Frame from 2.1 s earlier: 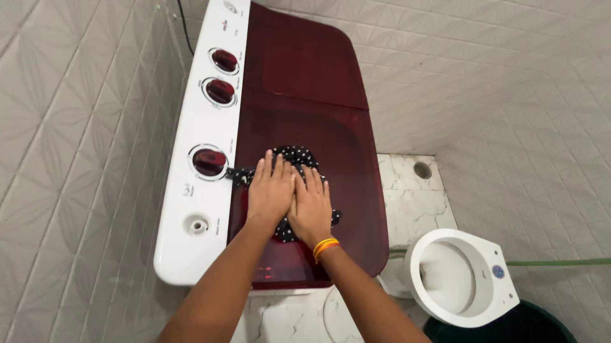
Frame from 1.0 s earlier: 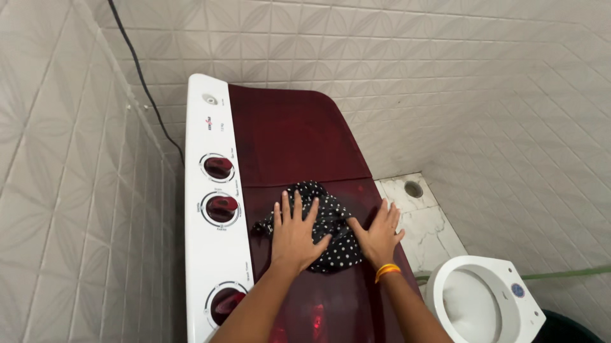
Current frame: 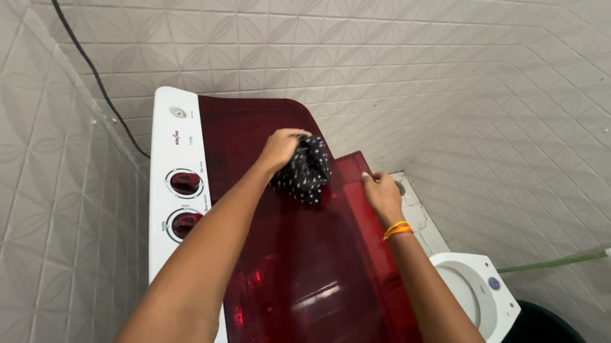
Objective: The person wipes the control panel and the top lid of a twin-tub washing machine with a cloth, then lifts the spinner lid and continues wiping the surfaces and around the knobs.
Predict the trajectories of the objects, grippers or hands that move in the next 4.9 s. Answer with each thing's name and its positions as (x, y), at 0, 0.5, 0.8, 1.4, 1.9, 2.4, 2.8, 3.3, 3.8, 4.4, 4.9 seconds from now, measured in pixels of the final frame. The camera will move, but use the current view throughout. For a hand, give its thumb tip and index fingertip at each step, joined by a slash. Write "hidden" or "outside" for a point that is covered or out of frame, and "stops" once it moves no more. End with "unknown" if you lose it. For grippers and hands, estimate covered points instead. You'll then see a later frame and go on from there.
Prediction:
black polka-dot cloth: (304, 170) (307, 185) (263, 209) (238, 213) (260, 200) (228, 213) (260, 203) (234, 215) (290, 191) (246, 252) (246, 263)
large maroon wash tub lid: (310, 267) (311, 247) (319, 243) (318, 258) (324, 258) (315, 274) (335, 272) (337, 283) (323, 290) (293, 292) (280, 275)
left hand: (296, 138)/(308, 136) (324, 144)/(318, 158) (274, 166)/(270, 182) (249, 176)/(247, 186) (285, 155)/(280, 173) (240, 182)/(235, 189) (278, 156)/(274, 155) (241, 187)/(237, 185) (308, 156)/(311, 151) (268, 266)/(272, 240) (268, 278)/(274, 250)
right hand: (365, 174)/(371, 178) (355, 165)/(365, 166) (352, 164)/(361, 168) (323, 139)/(338, 144) (318, 144)/(324, 145) (313, 140)/(323, 145) (318, 140)/(326, 141) (319, 141)/(327, 145) (328, 136)/(347, 130) (321, 178)/(343, 178) (322, 191)/(339, 186)

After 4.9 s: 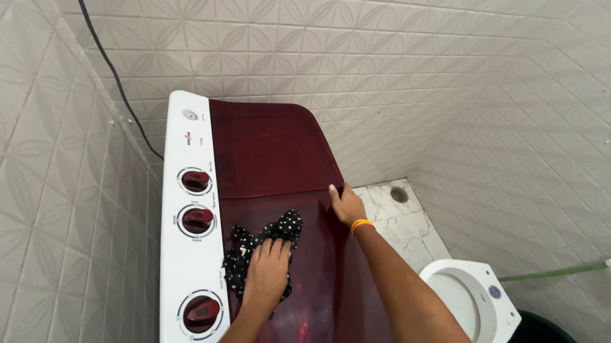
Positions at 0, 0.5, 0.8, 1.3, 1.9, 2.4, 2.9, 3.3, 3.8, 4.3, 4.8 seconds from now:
black polka-dot cloth: (260, 252) (261, 251) (266, 248) (269, 245) (291, 172) (260, 200) (303, 165) (264, 194) (256, 206) (233, 204) (298, 158)
small maroon spinner lid: (272, 150) (270, 149) (272, 145) (270, 126) (268, 110) (268, 109) (257, 102) (268, 102) (266, 114) (266, 117) (264, 111)
left hand: (280, 267)/(286, 241) (287, 263)/(290, 240) (288, 262)/(292, 239) (303, 253)/(298, 240) (303, 167)/(298, 145) (243, 202)/(237, 180) (309, 144)/(295, 121) (263, 190)/(258, 168) (235, 200)/(235, 182) (224, 178)/(238, 156) (301, 151)/(302, 107)
right hand: (331, 188)/(348, 183) (334, 165)/(339, 173) (345, 149)/(353, 162) (342, 117)/(349, 136) (343, 93)/(341, 124) (339, 88)/(338, 122) (316, 84)/(319, 109) (323, 92)/(324, 115) (327, 92)/(330, 114) (333, 94)/(335, 119) (338, 97)/(338, 125)

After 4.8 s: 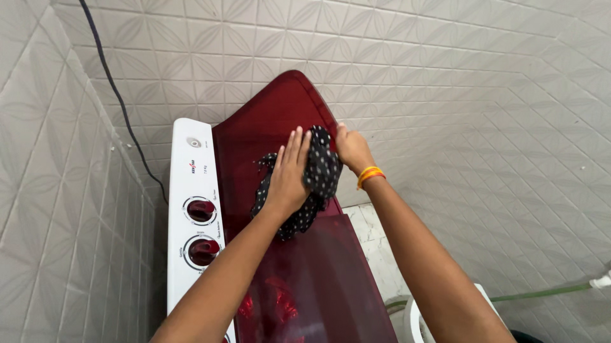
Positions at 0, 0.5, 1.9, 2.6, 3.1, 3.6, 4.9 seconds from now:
black polka-dot cloth: (304, 181) (254, 211) (293, 261) (321, 304) (320, 301) (305, 283) (267, 272)
small maroon spinner lid: (273, 138) (279, 144) (272, 161) (270, 169) (271, 168) (266, 167) (266, 167)
left hand: (307, 174)/(308, 133) (243, 213)/(250, 185) (304, 291)/(314, 272) outside/(314, 299) (296, 330)/(313, 297) (271, 294)/(289, 266) (209, 234)/(199, 203)
right hand: (341, 122)/(340, 147) (352, 139)/(351, 165) (352, 166)/(357, 181) (345, 186)/(351, 196) (345, 192)/(350, 200) (342, 195)/(349, 202) (237, 307)/(231, 265)

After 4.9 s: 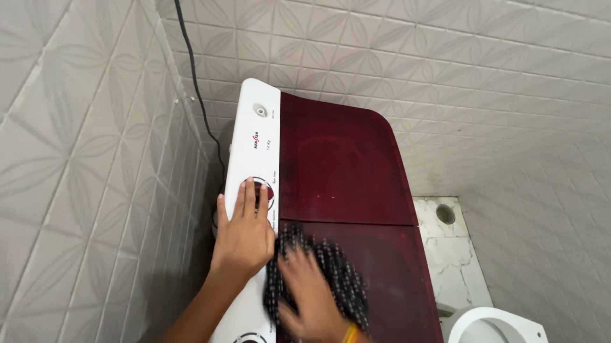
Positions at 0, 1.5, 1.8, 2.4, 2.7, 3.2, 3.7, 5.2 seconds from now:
black polka-dot cloth: (320, 276) (282, 300) (386, 252) (361, 278) (314, 185) (277, 166) (244, 176) (308, 133)
left hand: (267, 224)/(261, 187) (271, 223)/(266, 187) (270, 227)/(265, 189) (275, 229)/(269, 191) (275, 232)/(268, 193) (275, 235)/(269, 191) (259, 218)/(221, 182) (269, 170)/(235, 135)
right hand: (282, 307)/(282, 259) (274, 322)/(294, 277) (389, 259)/(399, 236) (370, 286)/(369, 251) (312, 193)/(328, 170) (283, 169)/(283, 143) (264, 189)/(241, 168) (312, 135)/(314, 108)

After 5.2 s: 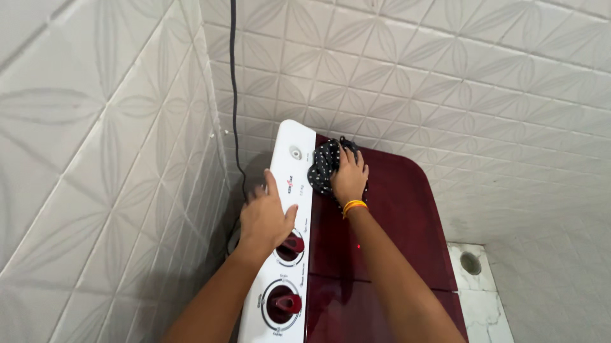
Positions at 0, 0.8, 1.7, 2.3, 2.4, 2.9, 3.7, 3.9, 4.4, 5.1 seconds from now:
black polka-dot cloth: (332, 170) (329, 164) (339, 164) (344, 158) (345, 161) (345, 163) (343, 164) (343, 165) (333, 168) (333, 178)
right hand: (337, 172)/(341, 145) (306, 146)/(305, 141) (309, 146)/(308, 140) (302, 151)/(299, 148) (303, 150)/(305, 133) (307, 160)/(301, 150) (304, 158)/(295, 149) (312, 155)/(299, 147) (304, 152)/(297, 148) (307, 149)/(307, 147)

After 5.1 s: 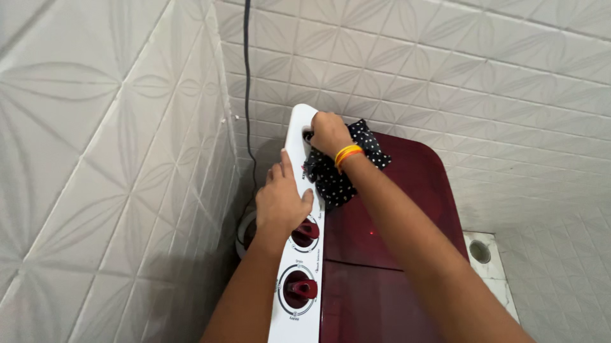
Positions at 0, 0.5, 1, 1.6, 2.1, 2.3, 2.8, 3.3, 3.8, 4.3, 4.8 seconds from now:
black polka-dot cloth: (342, 164) (342, 167) (345, 161) (362, 183) (362, 181) (358, 175) (356, 172) (358, 169) (361, 170) (362, 165) (358, 165)
right hand: (316, 134)/(316, 132) (321, 145)/(316, 137) (313, 132)/(315, 125) (341, 158)/(342, 151) (325, 149)/(325, 139) (318, 135)/(323, 122) (318, 141)/(315, 133) (315, 146)/(307, 134) (313, 136)/(310, 134) (358, 107)/(361, 108) (329, 170)/(336, 162)

